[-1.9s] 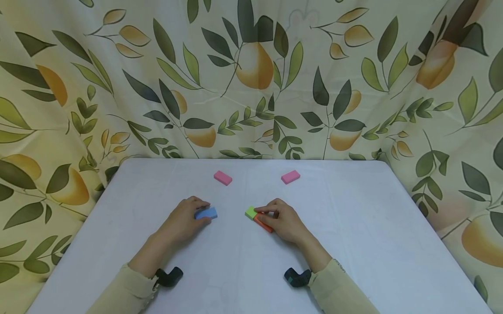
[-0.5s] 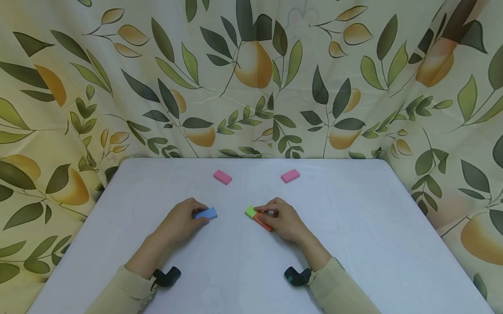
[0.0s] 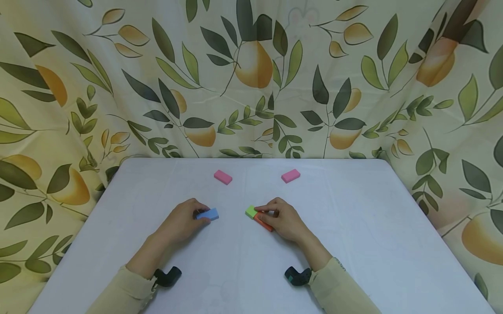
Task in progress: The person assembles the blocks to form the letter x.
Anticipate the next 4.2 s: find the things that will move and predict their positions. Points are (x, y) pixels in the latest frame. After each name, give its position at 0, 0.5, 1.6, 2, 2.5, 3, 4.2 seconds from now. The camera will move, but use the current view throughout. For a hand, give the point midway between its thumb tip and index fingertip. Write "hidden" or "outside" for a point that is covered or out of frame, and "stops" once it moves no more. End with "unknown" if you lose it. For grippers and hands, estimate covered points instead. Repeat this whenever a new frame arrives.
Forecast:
blue rectangular block: (207, 215) (210, 216) (214, 217) (216, 217) (218, 218) (222, 219) (228, 219)
left hand: (219, 215) (220, 217) (225, 218) (227, 218) (230, 219) (233, 220) (239, 220)

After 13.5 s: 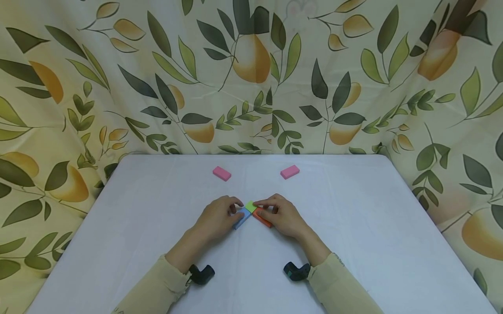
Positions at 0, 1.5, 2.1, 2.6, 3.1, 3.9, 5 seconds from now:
right hand: (264, 208) (264, 208) (264, 208) (264, 207) (264, 207) (269, 201) (281, 193)

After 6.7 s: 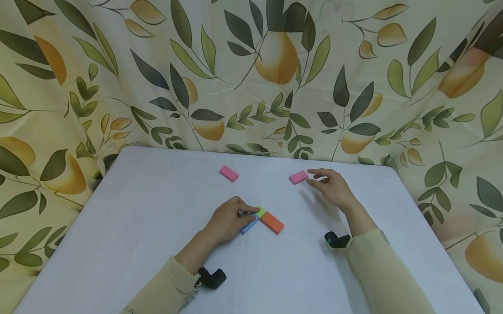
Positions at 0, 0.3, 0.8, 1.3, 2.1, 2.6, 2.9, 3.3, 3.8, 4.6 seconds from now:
right hand: (316, 176) (315, 175) (313, 174) (309, 175) (306, 175) stops

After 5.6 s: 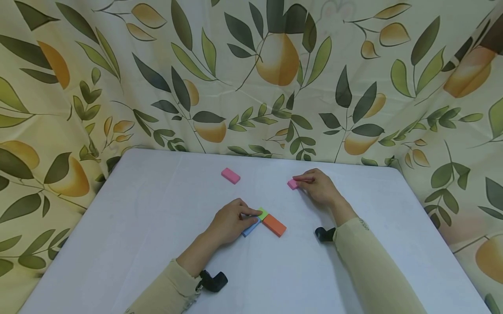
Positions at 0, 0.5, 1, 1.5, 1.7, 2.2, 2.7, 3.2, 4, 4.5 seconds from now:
pink rectangular block: (296, 182) (295, 183) (294, 184) (292, 186) (292, 186) (290, 188) (288, 189) (287, 190) (283, 192) (281, 194)
right hand: (305, 181) (304, 182) (303, 183) (301, 184) (301, 185) (299, 187) (297, 188) (295, 190) (292, 192) (290, 193)

